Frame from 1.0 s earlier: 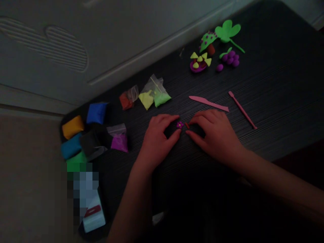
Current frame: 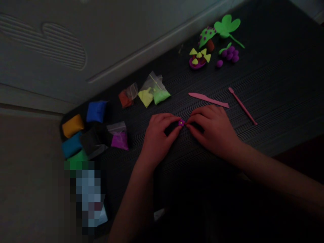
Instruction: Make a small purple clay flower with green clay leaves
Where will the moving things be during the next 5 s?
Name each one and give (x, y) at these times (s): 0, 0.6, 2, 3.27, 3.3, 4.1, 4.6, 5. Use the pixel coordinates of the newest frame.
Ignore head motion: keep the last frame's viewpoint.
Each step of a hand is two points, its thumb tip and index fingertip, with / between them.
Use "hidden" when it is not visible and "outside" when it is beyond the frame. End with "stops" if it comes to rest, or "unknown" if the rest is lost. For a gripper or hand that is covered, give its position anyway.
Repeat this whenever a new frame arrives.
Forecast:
small purple clay flower: (182, 124) (182, 123) (182, 124) (182, 124) (182, 124) (165, 116) (156, 113) (153, 113)
red-brown clay stem: (187, 124) (187, 123) (187, 125) (188, 123) (188, 123) (189, 123) (164, 104) (167, 111)
left hand: (181, 128)/(182, 120) (181, 129)/(181, 118) (182, 128)/(182, 120) (182, 127)/(181, 120) (181, 127)/(181, 120) (162, 118)/(162, 111) (153, 115)/(151, 110) (152, 116)/(149, 109)
right hand: (190, 126)/(189, 123) (191, 127)/(189, 122) (192, 126)/(190, 123) (193, 126)/(190, 122) (193, 126)/(190, 122) (195, 126)/(191, 123) (171, 108)/(166, 103) (173, 115)/(168, 111)

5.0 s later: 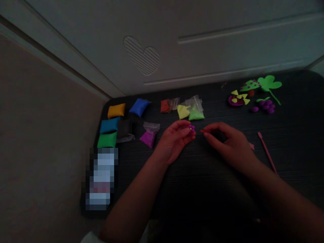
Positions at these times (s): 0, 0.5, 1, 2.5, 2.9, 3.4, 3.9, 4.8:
small purple clay flower: (192, 128) (195, 131) (197, 133) (197, 133) (197, 134) (197, 134) (199, 135) (203, 134)
left hand: (190, 130)/(189, 123) (193, 133)/(192, 126) (196, 138)/(194, 132) (198, 138)/(198, 127) (199, 138)/(198, 128) (198, 138)/(199, 128) (201, 138)/(199, 128) (198, 135)/(200, 131)

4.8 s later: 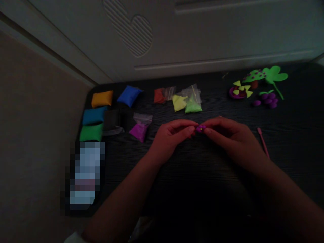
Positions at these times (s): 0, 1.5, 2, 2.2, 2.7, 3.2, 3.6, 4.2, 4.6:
small purple clay flower: (200, 128) (188, 120) stops
red-brown clay stem: (205, 130) (195, 144) hidden hidden hidden hidden hidden hidden hidden
left hand: (194, 130)/(197, 125) (186, 120)/(187, 117) stops
right hand: (206, 132)/(200, 128) (197, 148)/(198, 139) (205, 156)/(200, 137) (204, 160)/(198, 141) (204, 161)/(198, 141) (203, 163)/(196, 142) (204, 159)/(198, 139) stops

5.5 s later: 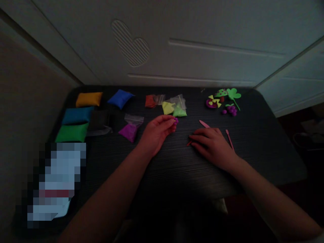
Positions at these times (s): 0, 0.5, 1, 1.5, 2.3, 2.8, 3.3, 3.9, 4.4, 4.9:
small red-brown clay bit: hidden hidden hidden hidden (203, 121) (208, 120) (184, 129) (181, 129) stops
pink plastic clay knife: (206, 126) (210, 127) (194, 146) (192, 145) (208, 126) (205, 131) stops
right hand: (197, 144)/(191, 137) (211, 132)/(213, 132) (200, 155)/(197, 148) (199, 154)/(196, 147) (214, 134)/(211, 123) (214, 124)/(212, 117) (188, 130)/(186, 129) (197, 155)/(192, 143) (194, 161)/(188, 146) (197, 158)/(194, 141)

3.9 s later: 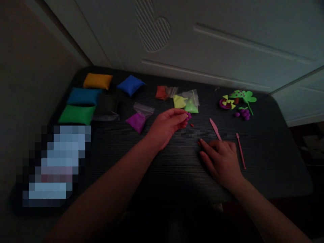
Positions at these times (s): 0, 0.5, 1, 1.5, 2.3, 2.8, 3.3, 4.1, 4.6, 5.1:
small purple clay flower: (189, 116) (189, 117) (189, 116) (189, 117) (190, 118) (188, 117) (189, 120) (183, 113) stops
red-brown clay stem: (199, 141) (198, 143) (198, 145) (197, 144) (196, 142) (191, 123) (192, 123) (191, 126) (190, 145) hidden
left hand: (187, 116)/(188, 114) (187, 116)/(188, 114) (187, 116)/(188, 114) (187, 116)/(188, 114) (189, 119)/(190, 116) (185, 118)/(186, 115) (187, 120)/(188, 117) (180, 113)/(181, 111) stops
right hand: (203, 156)/(200, 142) (199, 161)/(195, 145) (203, 158)/(202, 140) (202, 164)/(195, 151) (201, 146)/(198, 143) (195, 127)/(192, 123) (196, 126)/(192, 123) (195, 133)/(192, 130) (197, 159)/(192, 146) (195, 161)/(189, 146)

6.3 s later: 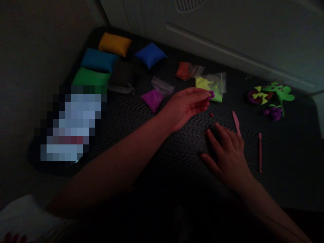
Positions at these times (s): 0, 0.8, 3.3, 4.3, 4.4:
small purple clay flower: (211, 95) (218, 100) (227, 123) (224, 122) (225, 122)
red-brown clay stem: hidden (225, 118) hidden (226, 129) (227, 128)
left hand: (209, 94)/(210, 94) (215, 102)/(215, 98) (227, 127)/(225, 121) stops
right hand: (203, 156)/(207, 132) (229, 127)/(225, 121) unknown

